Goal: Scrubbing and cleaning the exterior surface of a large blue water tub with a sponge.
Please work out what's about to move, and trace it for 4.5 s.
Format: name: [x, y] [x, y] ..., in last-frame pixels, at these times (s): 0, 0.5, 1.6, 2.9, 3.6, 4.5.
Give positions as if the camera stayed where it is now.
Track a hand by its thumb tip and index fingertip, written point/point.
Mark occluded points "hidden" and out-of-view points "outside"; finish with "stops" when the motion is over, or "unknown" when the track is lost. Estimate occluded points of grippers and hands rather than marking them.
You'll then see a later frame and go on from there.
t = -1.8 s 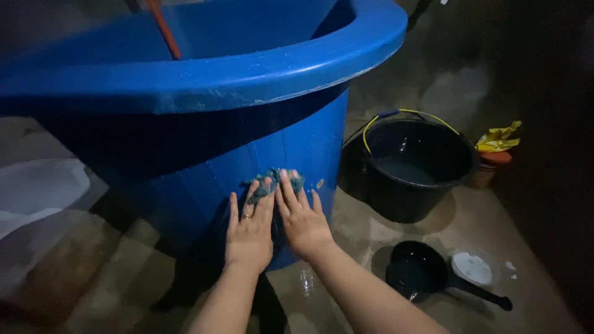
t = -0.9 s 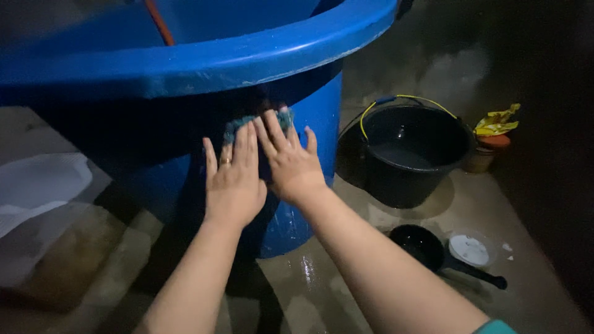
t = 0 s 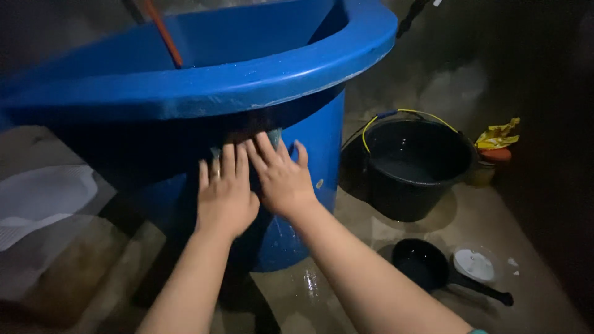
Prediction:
green scrubbing sponge: [249, 142] [248, 169] [277, 129] [229, 163] [267, 159] [275, 179]
left hand: [249, 193]/[238, 144] [247, 226]/[243, 175] [268, 176]/[268, 130] [240, 221]/[225, 167] [254, 212]/[261, 165] [254, 227]/[268, 183]
right hand: [262, 177]/[248, 142] [278, 205]/[254, 171] [282, 173]/[281, 125] [255, 203]/[230, 166] [289, 197]/[274, 164] [293, 217]/[280, 182]

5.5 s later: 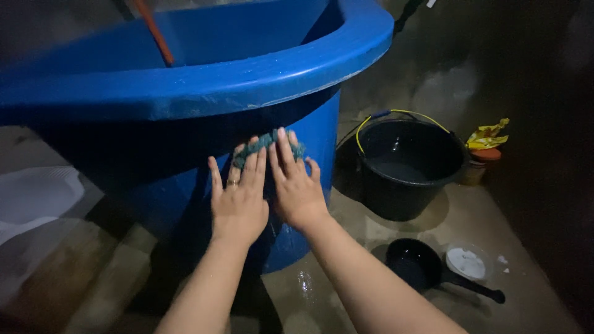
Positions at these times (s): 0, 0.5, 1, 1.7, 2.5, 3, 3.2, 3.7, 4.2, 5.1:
green scrubbing sponge: [266, 145] [276, 205] [262, 140] [255, 192] [246, 143] [251, 165] [256, 181] [267, 210] [254, 134] [267, 191]
left hand: [259, 197]/[259, 147] [256, 253]/[269, 210] [255, 178]/[251, 136] [245, 239]/[248, 197] [244, 188]/[233, 144] [252, 221]/[244, 171] [258, 236]/[252, 183] [254, 263]/[260, 214] [252, 182]/[242, 143] [249, 241]/[260, 197]
right hand: [271, 193]/[274, 144] [303, 246]/[282, 207] [268, 179]/[264, 135] [278, 223]/[261, 194] [262, 180]/[251, 142] [277, 212]/[257, 170] [276, 225]/[262, 184] [300, 246]/[271, 212] [264, 174]/[255, 132] [293, 224]/[272, 193]

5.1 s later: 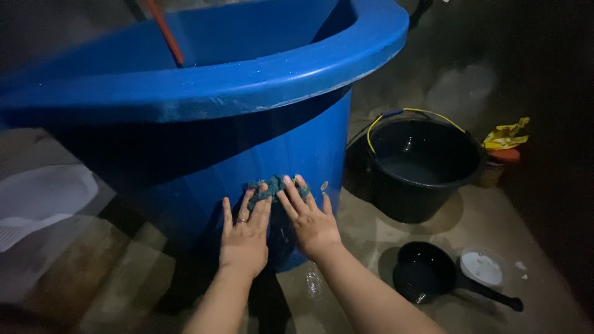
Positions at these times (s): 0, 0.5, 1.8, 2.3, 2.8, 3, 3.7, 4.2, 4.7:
green scrubbing sponge: [275, 187] [279, 205] [276, 176] [278, 195] [277, 212] [277, 210] [259, 127] [258, 145] [268, 194]
left hand: [257, 238]/[268, 194] [255, 254]/[270, 211] [263, 227]/[271, 182] [264, 240]/[273, 200] [262, 260]/[270, 220] [260, 261]/[268, 218] [254, 177]/[240, 136] [256, 203]/[241, 152] [258, 244]/[257, 201]
right hand: [300, 222]/[280, 190] [306, 242]/[281, 207] [295, 213]/[282, 179] [301, 233]/[284, 196] [303, 254]/[281, 214] [304, 248]/[279, 212] [272, 172]/[257, 128] [272, 191]/[255, 144] [293, 230]/[272, 197]

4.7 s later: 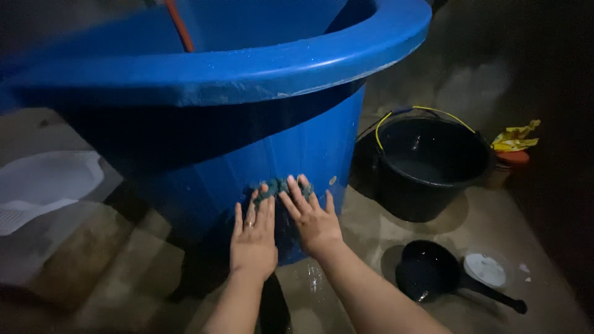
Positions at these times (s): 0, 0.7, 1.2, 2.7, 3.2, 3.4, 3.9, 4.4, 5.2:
green scrubbing sponge: [278, 188] [273, 200] [267, 192] [271, 208] [256, 138] [256, 147] [262, 154] [266, 162] [271, 164]
left hand: [267, 237]/[267, 195] [267, 245]/[268, 208] [266, 242]/[265, 201] [266, 248]/[268, 221] [263, 191]/[254, 145] [260, 214]/[252, 159] [265, 207]/[256, 158] [264, 197]/[257, 160] [263, 182]/[246, 182]
right hand: [302, 225]/[282, 191] [296, 231]/[283, 208] [290, 217]/[278, 193] [293, 219]/[284, 213] [288, 164]/[266, 136] [292, 187]/[263, 149] [326, 152]/[323, 141] [302, 167]/[291, 179] [288, 163]/[296, 154]

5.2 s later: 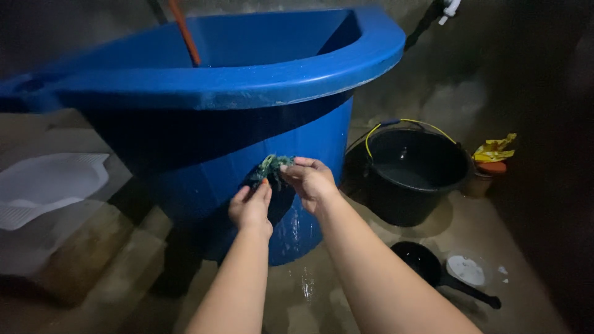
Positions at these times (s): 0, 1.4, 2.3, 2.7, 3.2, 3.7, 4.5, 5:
green scrubbing sponge: [273, 168] [281, 176] [285, 234] [287, 239] [276, 184] [273, 154] [278, 208] [279, 197]
left hand: [265, 185]/[249, 185] [278, 181]/[263, 186] [281, 234]/[291, 232] [279, 239]/[281, 238] [269, 185]/[260, 192] [266, 163]/[260, 165] [277, 211]/[264, 210] [275, 201]/[261, 199]
right hand: [288, 167]/[296, 159] [291, 171]/[294, 171] [295, 227]/[298, 228] [295, 234]/[296, 234] [289, 179]/[289, 180] [282, 153]/[293, 154] [288, 209]/[301, 208] [294, 194]/[300, 196]

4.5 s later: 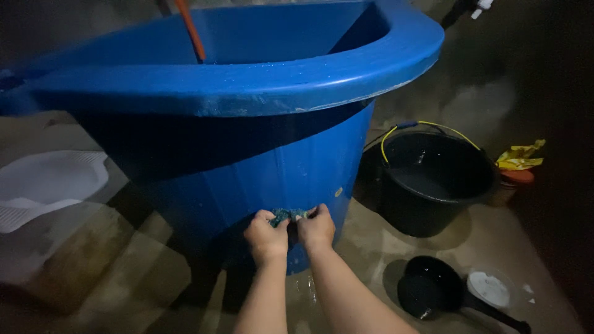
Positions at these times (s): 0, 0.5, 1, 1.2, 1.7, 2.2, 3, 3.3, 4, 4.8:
green scrubbing sponge: [288, 216] [289, 204] [284, 149] [288, 167] [294, 205] [294, 214] [284, 134] [273, 147] [265, 210] [282, 240]
left hand: [286, 220]/[272, 218] [285, 209]/[269, 206] [274, 151]/[259, 150] [281, 172]/[272, 168] [289, 211]/[281, 207] [289, 220]/[281, 216] [267, 138]/[249, 124] [255, 152]/[243, 152] [264, 216]/[255, 207] [275, 247]/[267, 242]
right hand: [298, 217]/[312, 216] [305, 201]/[313, 203] [292, 143]/[314, 143] [296, 164]/[317, 162] [305, 204]/[318, 201] [302, 213]/[317, 211] [301, 130]/[314, 106] [292, 142]/[296, 123] [285, 216]/[288, 187] [304, 238]/[304, 238]

